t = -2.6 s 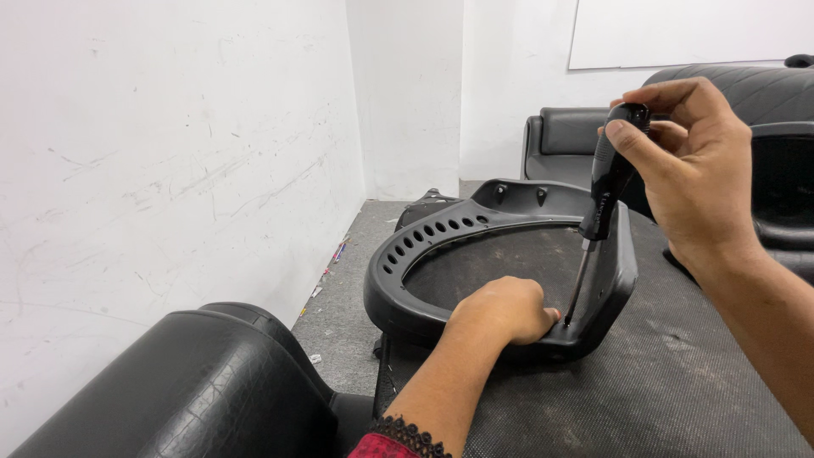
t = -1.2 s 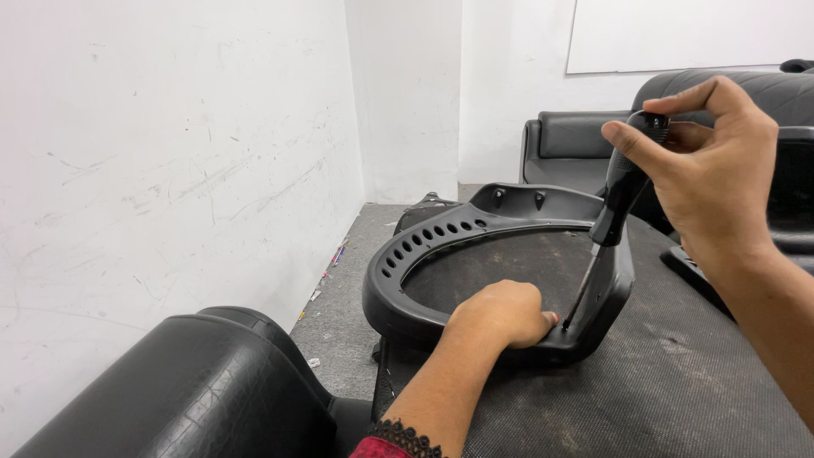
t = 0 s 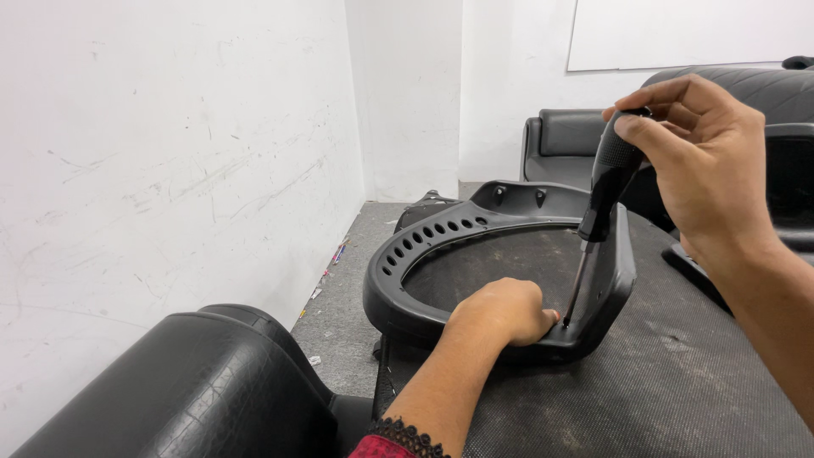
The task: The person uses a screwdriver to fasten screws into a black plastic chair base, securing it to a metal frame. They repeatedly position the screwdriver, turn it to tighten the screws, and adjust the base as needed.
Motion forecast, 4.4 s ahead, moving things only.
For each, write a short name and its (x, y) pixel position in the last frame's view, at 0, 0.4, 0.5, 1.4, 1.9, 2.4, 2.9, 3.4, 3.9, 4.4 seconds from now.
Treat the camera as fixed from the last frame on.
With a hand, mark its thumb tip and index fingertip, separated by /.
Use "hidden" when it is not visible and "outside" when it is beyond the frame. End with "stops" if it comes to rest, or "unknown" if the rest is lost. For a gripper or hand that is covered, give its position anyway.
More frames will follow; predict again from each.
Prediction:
right hand: (624, 123)/(625, 111) (620, 112)/(634, 107) (629, 117)/(644, 102) (619, 120)/(610, 110) (604, 130)/(616, 113) (603, 130)/(617, 106) (600, 138)/(616, 113) (617, 125)/(622, 107) (605, 133)/(609, 96) (602, 121)/(616, 116)

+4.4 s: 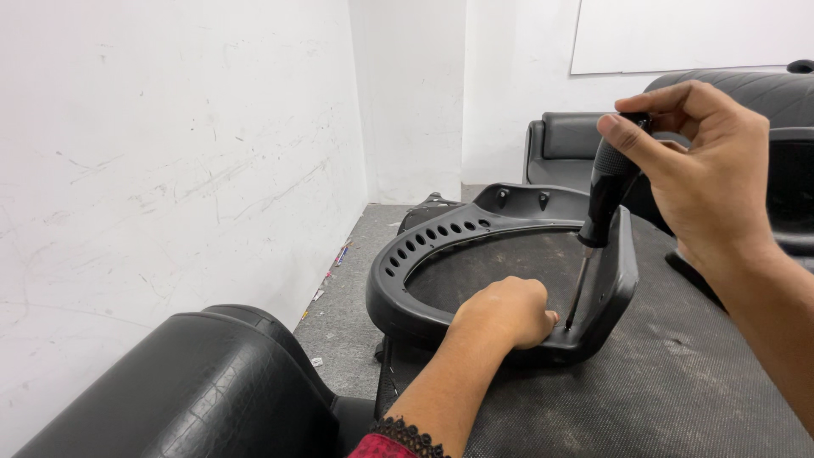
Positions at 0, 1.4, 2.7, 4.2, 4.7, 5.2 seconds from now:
left hand: (554, 319)/(537, 318) (551, 316)/(535, 319) (563, 320)/(534, 335) stops
right hand: (606, 123)/(621, 118) (602, 144)/(625, 111) (625, 139)/(634, 102) (609, 135)/(631, 101) (593, 164)/(638, 103) (580, 186)/(643, 104)

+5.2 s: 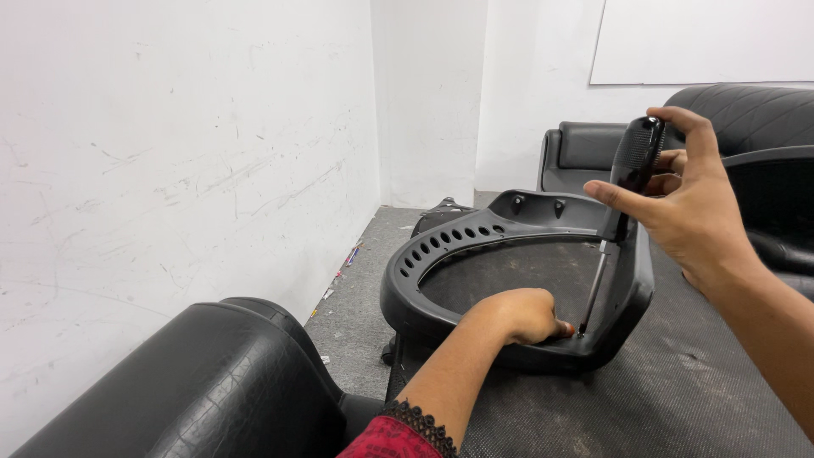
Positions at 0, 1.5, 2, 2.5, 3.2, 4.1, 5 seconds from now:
black-handled screwdriver: (619, 218) (618, 216) (613, 215) (625, 216) (644, 212) (633, 216) (629, 217)
left hand: (575, 332)/(543, 347) (573, 332)/(541, 346) (572, 332)/(540, 347) (571, 334)/(538, 349) (570, 336)/(546, 328) (571, 337)/(542, 334) (575, 338)/(541, 332)
right hand: (596, 197)/(662, 119) (601, 179)/(653, 121) (626, 165)/(634, 116) (640, 158)/(663, 115) (674, 155)/(704, 119) (658, 155)/(676, 117) (645, 157)/(662, 118)

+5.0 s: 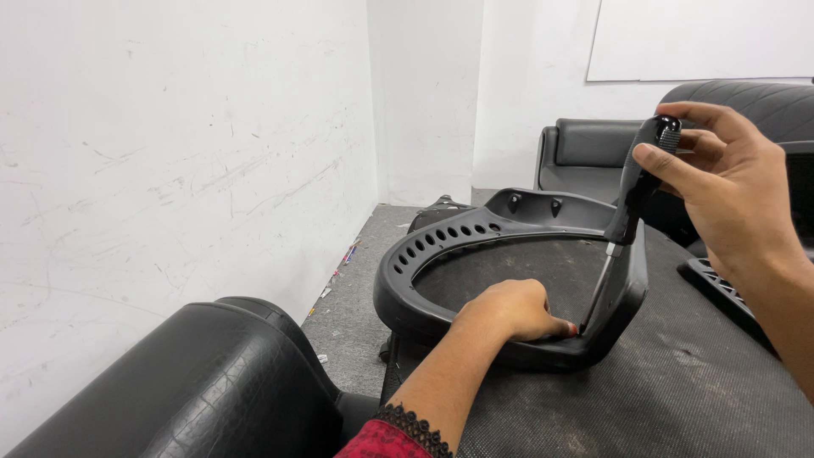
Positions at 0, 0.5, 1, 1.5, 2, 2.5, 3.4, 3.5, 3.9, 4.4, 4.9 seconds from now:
black-handled screwdriver: (628, 214) (632, 214) (631, 222) (617, 250) (616, 252) (615, 251) (634, 235) (633, 245) (630, 258) (634, 255) (680, 279)
left hand: (574, 335)/(540, 330) (579, 330)/(539, 326) (566, 327)/(542, 323) (564, 325)/(549, 313) (580, 336)/(578, 333) (582, 301)/(570, 302) (592, 230)/(577, 234) (597, 243)/(580, 246) (631, 264)/(614, 267) (633, 268)/(624, 268) (641, 273)/(638, 267)
right hand: (645, 153)/(661, 113) (646, 172)/(675, 123) (651, 190)/(699, 155) (643, 221)/(693, 201) (643, 227)/(687, 207) (645, 223)/(683, 204) (675, 231)/(674, 222) (674, 238)/(674, 228) (635, 262)/(638, 247) (675, 271)/(694, 271) (703, 282)/(704, 292)

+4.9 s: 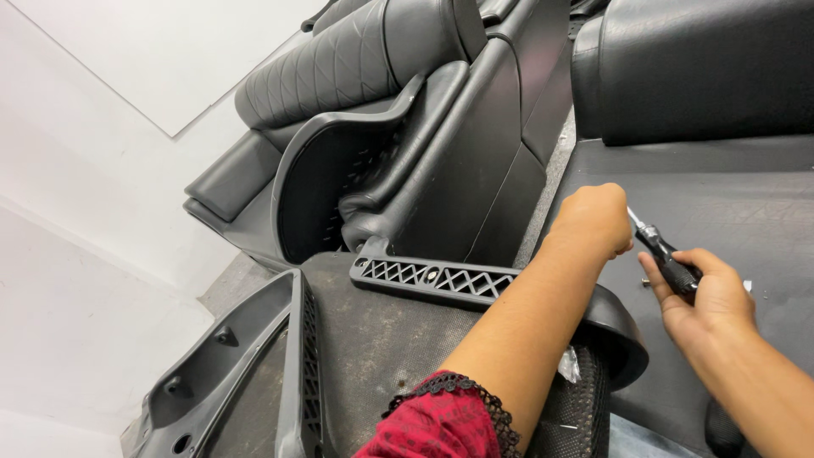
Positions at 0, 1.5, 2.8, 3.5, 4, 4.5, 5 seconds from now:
black-handled screwdriver: (659, 248) (656, 207) (645, 201) (632, 203) (606, 183) (579, 193) (566, 156)
black plastic chair frame with oval holes: (203, 410) (203, 410) (465, 218) (468, 246) (486, 257) (490, 270) (502, 318)
left hand: (620, 245)/(617, 239) (596, 194)/(580, 190) (430, 245)/(409, 230) (424, 280)/(415, 278) (472, 218)/(450, 206) (487, 243)/(468, 229) (478, 271)/(465, 223)
right hand: (681, 250)/(683, 260) (684, 208)/(691, 207) (665, 214)/(692, 188) (656, 202)/(665, 179) (627, 166)/(631, 154) (591, 177)/(594, 160) (568, 121)/(593, 76)

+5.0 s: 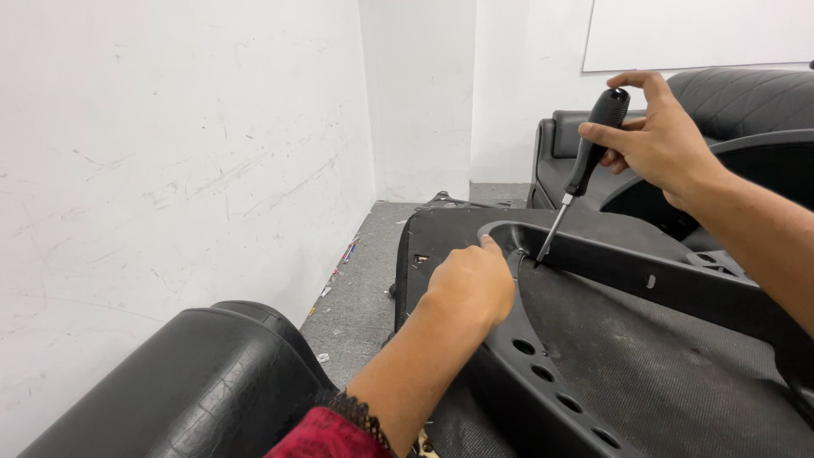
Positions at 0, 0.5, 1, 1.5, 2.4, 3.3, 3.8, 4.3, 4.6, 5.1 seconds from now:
black-handled screwdriver: (584, 169) (566, 184) (573, 186) (575, 185) (548, 181) (531, 181) (547, 182) stops
left hand: (491, 280)/(479, 231) (519, 245)/(507, 229) (505, 254)/(488, 229) (505, 256)/(507, 269) (506, 255)/(509, 267) (507, 255)/(512, 266) stops
right hand: (588, 135)/(615, 91) (572, 155)/(596, 114) (570, 182)/(616, 104) (570, 178)/(613, 99) (537, 179)/(563, 92) (516, 172)/(537, 97) (531, 177)/(561, 93) (519, 178)/(561, 95) (523, 174)/(562, 95) (531, 186)/(560, 95)

